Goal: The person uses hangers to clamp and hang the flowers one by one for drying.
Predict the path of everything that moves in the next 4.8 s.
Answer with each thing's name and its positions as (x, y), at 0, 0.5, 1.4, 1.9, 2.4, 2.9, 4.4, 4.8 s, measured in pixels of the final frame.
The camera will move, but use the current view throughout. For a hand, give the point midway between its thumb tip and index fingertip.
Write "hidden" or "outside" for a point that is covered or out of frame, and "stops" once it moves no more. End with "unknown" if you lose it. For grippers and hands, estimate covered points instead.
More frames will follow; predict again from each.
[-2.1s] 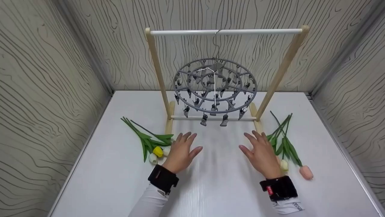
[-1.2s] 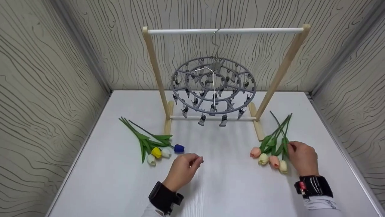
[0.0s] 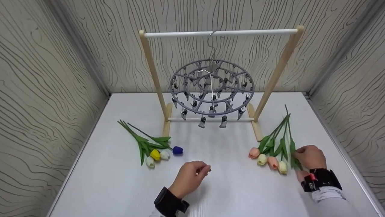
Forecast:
pink artificial tulip: (292, 146) (286, 132) (235, 145) (219, 150) (211, 153) (206, 149) (200, 140) (199, 139)
left hand: (216, 175) (216, 171) (221, 157) (221, 153) (218, 156) (214, 153) (207, 147) (207, 146)
right hand: (299, 158) (289, 144) (239, 159) (224, 163) (216, 166) (217, 160) (220, 134) (220, 135)

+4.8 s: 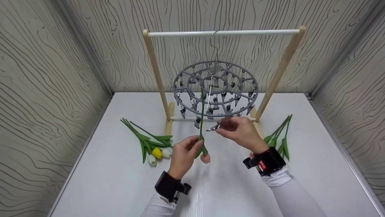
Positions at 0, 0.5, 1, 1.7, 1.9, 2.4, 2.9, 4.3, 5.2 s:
right hand: (222, 134) (220, 132) (219, 125) (216, 128) (215, 130) (217, 130) (222, 128) (215, 129) (216, 130)

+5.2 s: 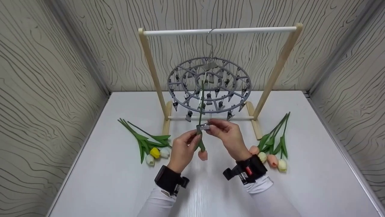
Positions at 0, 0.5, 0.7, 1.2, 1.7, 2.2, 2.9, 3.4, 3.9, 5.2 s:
pink artificial tulip: (199, 131) (200, 131) (200, 131) (208, 125) stops
cream artificial tulip: (283, 139) (283, 139) (283, 139) (283, 139) (283, 139) (283, 139) (283, 139) (283, 140) (287, 140) (254, 151)
left hand: (206, 138) (206, 138) (206, 137) (201, 136) (199, 145) (194, 161) (206, 174) (207, 173) (207, 173) (213, 171)
right hand: (214, 129) (214, 128) (217, 128) (226, 131) (244, 136) (271, 149) (289, 151) (289, 154) (290, 156) (252, 164)

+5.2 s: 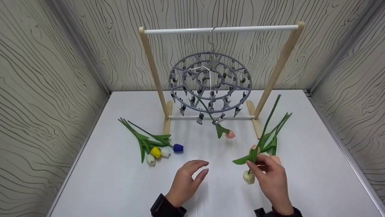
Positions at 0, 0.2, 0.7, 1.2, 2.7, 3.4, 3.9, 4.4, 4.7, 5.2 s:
cream artificial tulip: (256, 151) (242, 159) (227, 162) (221, 161) (206, 149) (202, 144) (203, 138) (201, 132) (201, 131) (205, 131)
left hand: (214, 170) (217, 170) (225, 165) (224, 165) (211, 159) (208, 155) (209, 148) (207, 142) (206, 141) (210, 141)
right hand: (253, 164) (243, 170) (229, 173) (223, 173) (218, 127) (217, 125) (221, 128) (221, 130) (222, 129) (225, 128)

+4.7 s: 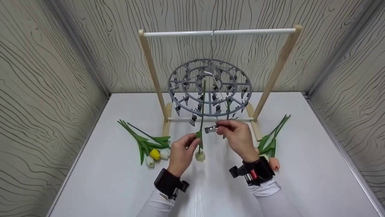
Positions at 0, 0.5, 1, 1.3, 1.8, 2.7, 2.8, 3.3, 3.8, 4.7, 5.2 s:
cream artificial tulip: (200, 133) (204, 130) (208, 129) (207, 129) (208, 128) (211, 129) (211, 129) (214, 130) (201, 127) stops
left hand: (205, 143) (209, 142) (212, 142) (212, 141) (212, 141) (215, 140) (216, 140) (218, 140) (212, 142) (203, 165) (211, 173)
right hand: (221, 131) (224, 130) (224, 130) (224, 129) (223, 129) (227, 127) (228, 127) (239, 130) (248, 136) (292, 154) (283, 145)

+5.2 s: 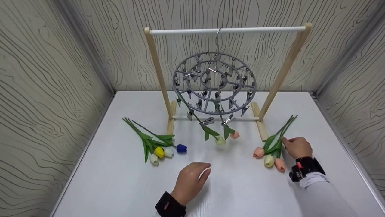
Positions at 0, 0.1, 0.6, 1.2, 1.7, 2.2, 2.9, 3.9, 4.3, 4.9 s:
pink artificial tulip: (279, 142) (279, 141) (280, 143) (278, 141) (266, 147) (251, 154) (239, 156) (236, 156) (232, 153) (225, 149)
left hand: (215, 172) (216, 174) (221, 176) (226, 170) (239, 156) (243, 153) (240, 158) (243, 155) (239, 160) (230, 156)
right hand: (289, 146) (287, 146) (287, 147) (283, 146) (270, 154) (256, 160) (244, 164) (233, 169) (229, 169) (248, 140)

